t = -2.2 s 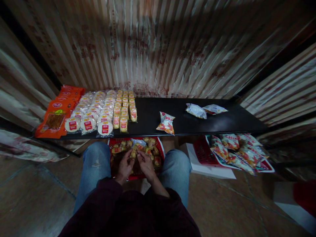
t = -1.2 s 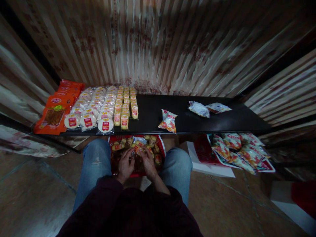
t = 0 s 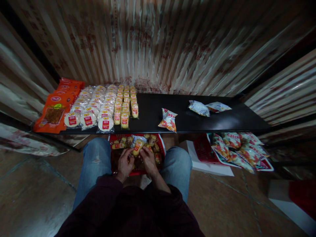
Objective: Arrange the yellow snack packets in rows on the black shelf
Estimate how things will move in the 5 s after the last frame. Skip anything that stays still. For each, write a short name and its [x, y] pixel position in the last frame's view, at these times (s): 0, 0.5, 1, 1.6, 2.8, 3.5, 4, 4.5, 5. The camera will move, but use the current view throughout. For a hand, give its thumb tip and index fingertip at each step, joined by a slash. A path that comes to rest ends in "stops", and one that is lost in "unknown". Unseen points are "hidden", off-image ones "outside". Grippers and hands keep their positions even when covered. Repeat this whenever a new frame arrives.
small yellow snack packet: [137, 148] [138, 148] [133, 148] [133, 149] [141, 146] [141, 125] [139, 119] [138, 115] [137, 115]
left hand: [131, 156]/[135, 150] [134, 157]/[136, 152] [134, 154]/[134, 153] [132, 154]/[132, 152] [135, 158]/[137, 148] [136, 141]/[137, 130] [136, 136]/[137, 124] [135, 132]/[136, 120] [135, 130]/[136, 119]
right hand: [140, 149]/[139, 147] [141, 149]/[140, 148] [138, 152]/[136, 152] [137, 152]/[136, 150] [144, 149]/[143, 143] [142, 130]/[144, 124] [140, 125]/[141, 120] [140, 121]/[139, 116] [139, 120]/[139, 116]

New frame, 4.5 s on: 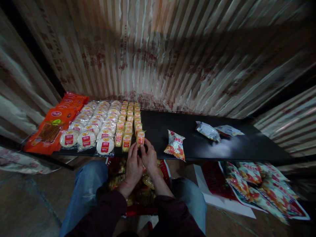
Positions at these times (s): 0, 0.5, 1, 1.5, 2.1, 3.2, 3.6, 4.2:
left hand: [137, 157]/[139, 144] [137, 155]/[138, 141] [137, 154]/[139, 140] [138, 154]/[138, 140] [138, 154]/[138, 140] [139, 163]/[142, 148] [142, 171]/[145, 158] [124, 186]/[127, 179]
right hand: [143, 145]/[142, 138] [142, 144]/[141, 137] [141, 143]/[141, 137] [141, 140]/[141, 134] [141, 140]/[142, 134] [145, 145]/[146, 139] [145, 161]/[142, 155] [136, 184]/[131, 178]

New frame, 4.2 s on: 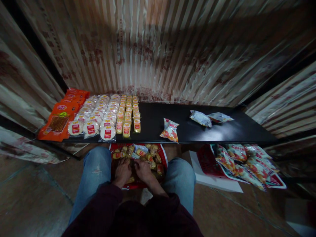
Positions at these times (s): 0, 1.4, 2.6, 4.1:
small yellow snack packet: hidden [131, 155] [135, 157] [139, 158]
left hand: [127, 167]/[129, 162] [126, 156]/[127, 153] [133, 158]/[132, 152] [136, 161]/[135, 162]
right hand: [137, 165]/[133, 161] [136, 160]/[134, 155] [138, 158]/[137, 152] [141, 162]/[139, 155]

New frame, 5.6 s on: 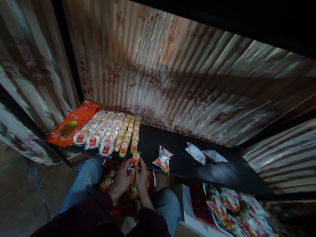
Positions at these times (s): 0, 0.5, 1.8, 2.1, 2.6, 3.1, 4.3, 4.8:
small yellow snack packet: [135, 159] [137, 154] [133, 151] [132, 150] stops
left hand: [129, 172]/[133, 160] [131, 168]/[135, 158] [128, 167]/[134, 156] [128, 163]/[133, 153] [127, 161]/[135, 152] [128, 159]/[134, 150] [132, 156]/[134, 146] [132, 157]/[134, 146]
right hand: [137, 164]/[139, 158] [138, 159]/[139, 154] [135, 156]/[136, 151] [134, 157]/[134, 154] [143, 148]/[143, 145] [139, 140]/[139, 135] [143, 130]/[140, 128] [146, 127]/[143, 126]

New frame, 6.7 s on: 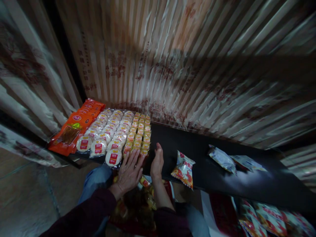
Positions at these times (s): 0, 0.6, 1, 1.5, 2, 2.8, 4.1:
left hand: [142, 169]/[145, 156] [128, 155]/[128, 143] [143, 155]/[143, 141] [144, 155]/[145, 143] [144, 165]/[148, 152] [125, 208]/[131, 194] [122, 187]/[127, 179]
right hand: [160, 150]/[158, 144] [153, 153]/[154, 147] [156, 142]/[155, 138] [154, 140]/[152, 136] [159, 144]/[156, 139] [139, 198]/[139, 187] [135, 195]/[131, 187]

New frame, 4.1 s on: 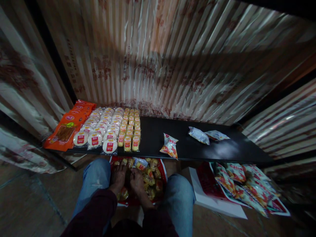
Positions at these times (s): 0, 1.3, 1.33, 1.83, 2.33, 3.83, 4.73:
small yellow snack packet: hidden [129, 170] [130, 170] [136, 172] stops
left hand: [121, 173]/[125, 167] [126, 168]/[125, 161] [127, 169]/[126, 161] [132, 174]/[132, 166] [132, 174]/[133, 168] [136, 183]/[136, 169] [131, 175]/[130, 166]
right hand: [133, 176]/[129, 171] [135, 171]/[135, 168] [136, 171]/[135, 168] [143, 169]/[143, 165] [142, 169]/[142, 165] unknown

